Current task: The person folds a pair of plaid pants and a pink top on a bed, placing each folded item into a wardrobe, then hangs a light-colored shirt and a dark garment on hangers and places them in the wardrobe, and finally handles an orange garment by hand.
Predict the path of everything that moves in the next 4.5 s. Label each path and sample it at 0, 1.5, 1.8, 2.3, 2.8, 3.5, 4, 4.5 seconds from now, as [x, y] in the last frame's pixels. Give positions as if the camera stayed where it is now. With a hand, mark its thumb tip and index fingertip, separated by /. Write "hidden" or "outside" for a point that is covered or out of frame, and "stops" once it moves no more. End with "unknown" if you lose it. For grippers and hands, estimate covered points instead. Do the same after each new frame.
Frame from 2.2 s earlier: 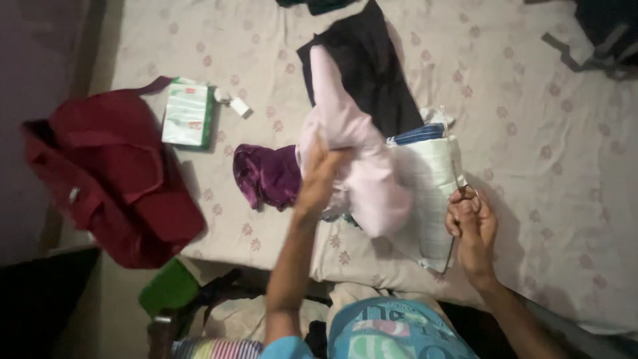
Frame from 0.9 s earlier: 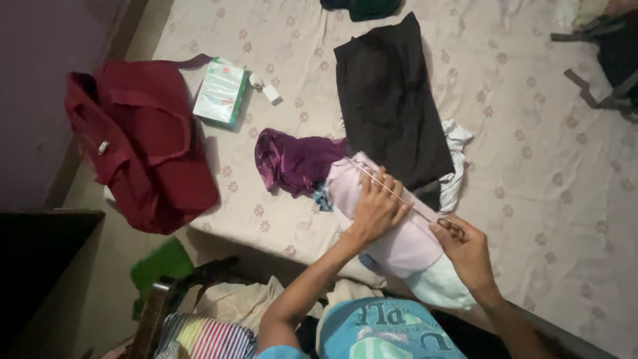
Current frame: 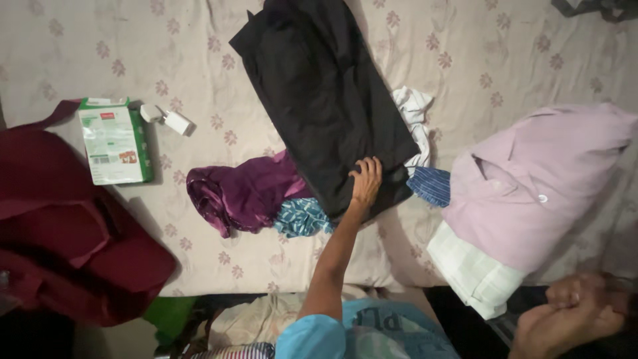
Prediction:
metal wire hanger with clothes: [568, 284] [438, 186] [403, 199] [391, 206] [439, 176] [538, 258] [542, 260] [523, 276]
light pink shirt: [538, 184] hidden [355, 93] [291, 128] [325, 103] [478, 136] [596, 162] hidden
black trousers: [324, 105] [350, 242] [359, 207] [480, 176] [365, 232] [509, 187] [496, 178] [493, 245]
shiny grey trousers: hidden [154, 303] [154, 303] [154, 303] [154, 303] [154, 303] [246, 173] [370, 119]
left hand: [373, 173]/[372, 156] [347, 171]/[371, 160] [379, 167]/[396, 173] [530, 99]/[543, 94] [434, 187]/[433, 160] [356, 202]/[353, 173] [334, 144]/[337, 133] outside
right hand: [591, 277]/[577, 301] [448, 179]/[436, 189] [400, 198]/[406, 201] [399, 230]/[407, 215] [448, 175]/[444, 176] [577, 218]/[578, 227] [575, 214]/[575, 220] [561, 221]/[557, 241]

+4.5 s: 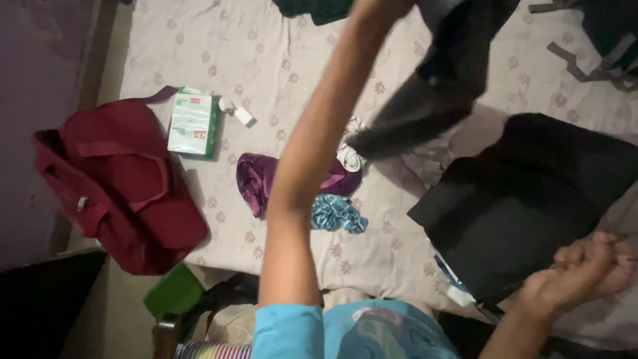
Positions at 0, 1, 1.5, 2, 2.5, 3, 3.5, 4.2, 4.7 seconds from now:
metal wire hanger with clothes: [548, 284] [540, 258] [558, 221] [565, 200] [573, 202] [560, 222] [528, 182] [515, 206] [521, 204]
light pink shirt: hidden hidden [513, 105] [518, 96] [529, 91] [519, 73] [464, 80] [457, 114] [472, 112]
black trousers: [523, 199] [481, 172] [474, 192] [478, 179] [488, 178] [484, 168] [448, 173] [438, 213] [450, 214]
shiny grey trousers: [439, 75] [249, 134] [270, 127] [289, 67] [299, 70] [322, 120] [314, 141] [246, 277] outside
left hand: [411, 10]/[416, 6] [289, 163]/[270, 152] [281, 152]/[275, 151] [361, 151]/[341, 129] [336, 144]/[331, 135] [279, 150]/[250, 145] [278, 169]/[268, 165] [311, 169]/[306, 167] [328, 208]/[341, 192]
right hand: [596, 236]/[589, 254] [565, 232]/[555, 245] [570, 233]/[558, 242] [563, 216]/[564, 223] [561, 213]/[566, 233] [558, 202]/[563, 216] [529, 198]/[536, 205] [514, 215]/[519, 229] [517, 201]/[524, 202]

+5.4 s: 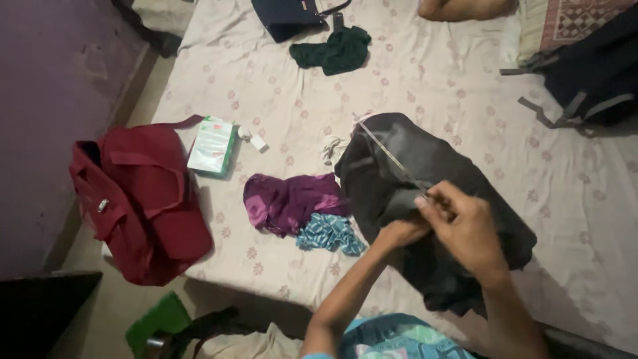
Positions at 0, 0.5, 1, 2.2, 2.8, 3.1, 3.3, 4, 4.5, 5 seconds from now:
metal wire hanger with clothes: [419, 189] [408, 193] [400, 216] outside outside hidden hidden hidden hidden hidden
black trousers: [449, 279] [409, 304] [423, 300] outside hidden hidden hidden hidden hidden hidden
shiny grey trousers: [424, 189] [424, 173] [391, 221] [395, 304] outside outside hidden hidden hidden hidden
left hand: [429, 204]/[433, 194] [491, 167]/[462, 149] [413, 228]/[413, 211] outside outside unknown
right hand: [421, 197]/[433, 195] [420, 201]/[426, 192] [409, 220]/[415, 216] outside outside unknown

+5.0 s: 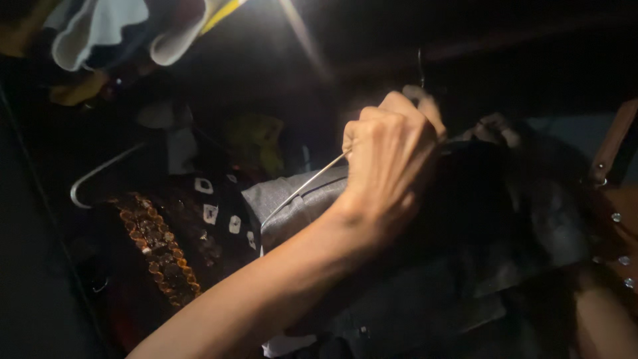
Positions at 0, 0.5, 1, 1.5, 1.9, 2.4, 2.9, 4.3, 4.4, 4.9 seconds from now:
metal wire hanger with clothes: [409, 115] [296, 253] stops
light pink shirt: [284, 344] [327, 336] stops
black trousers: [363, 339] [307, 323] [231, 301] stops
shiny grey trousers: [419, 234] [399, 245] stops
left hand: [401, 126]/[396, 110] [435, 204]/[421, 138] outside outside unknown
right hand: [533, 179]/[529, 172] [544, 212]/[545, 198] outside outside unknown

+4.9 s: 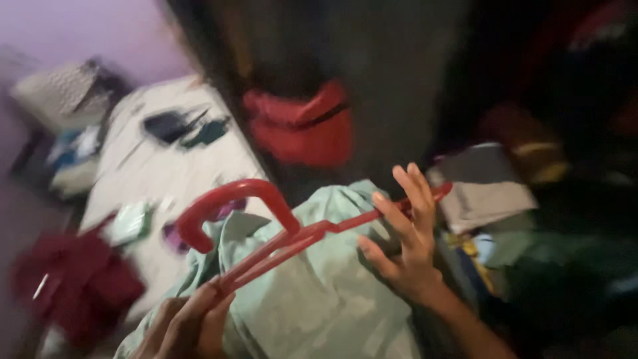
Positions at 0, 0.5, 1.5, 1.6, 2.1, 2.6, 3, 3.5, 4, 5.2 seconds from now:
red hanger with mint green clothes: [299, 279] [517, 163] [588, 118] [562, 91] [591, 69] [590, 56] [579, 67] [615, 40] outside outside
left hand: [212, 292]/[206, 274] [554, 50]/[565, 6] outside outside outside outside outside outside outside unknown
right hand: [358, 240]/[379, 201] [626, 247]/outside outside outside outside outside outside outside outside outside

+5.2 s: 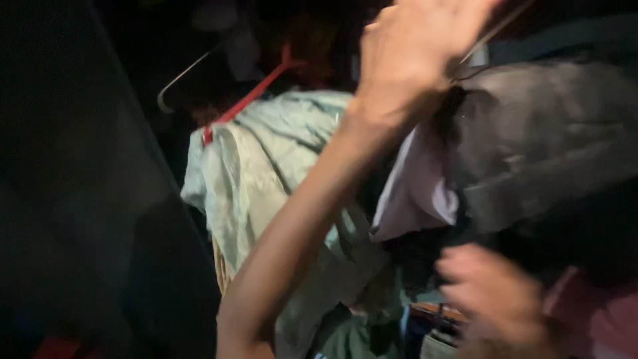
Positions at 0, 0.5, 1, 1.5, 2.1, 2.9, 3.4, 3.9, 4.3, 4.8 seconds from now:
metal wire hanger with clothes: [493, 32] [434, 54] [394, 54] [295, 73] [323, 69] hidden hidden hidden hidden hidden
light pink shirt: [417, 189] [420, 203] [399, 228] [333, 241] [339, 198] [339, 198] hidden hidden hidden hidden
black trousers: [538, 239] [492, 252] [458, 228] [385, 225] [413, 259] [413, 259] hidden hidden hidden hidden
shiny grey trousers: [543, 145] [513, 150] [452, 141] [375, 146] [409, 162] [409, 162] hidden hidden hidden hidden
left hand: [452, 29]/[470, 1] [484, 7]/[468, 5] [420, 33]/[412, 37] [326, 54]/[320, 49] [425, 138]/[412, 99] [460, 199]/[443, 152] outside outside unknown
right hand: [453, 289]/[437, 257] [556, 108]/[581, 75] [471, 114]/[467, 83] [381, 112]/[396, 90] [413, 139]/[424, 110] [455, 203]/[470, 155] outside outside unknown

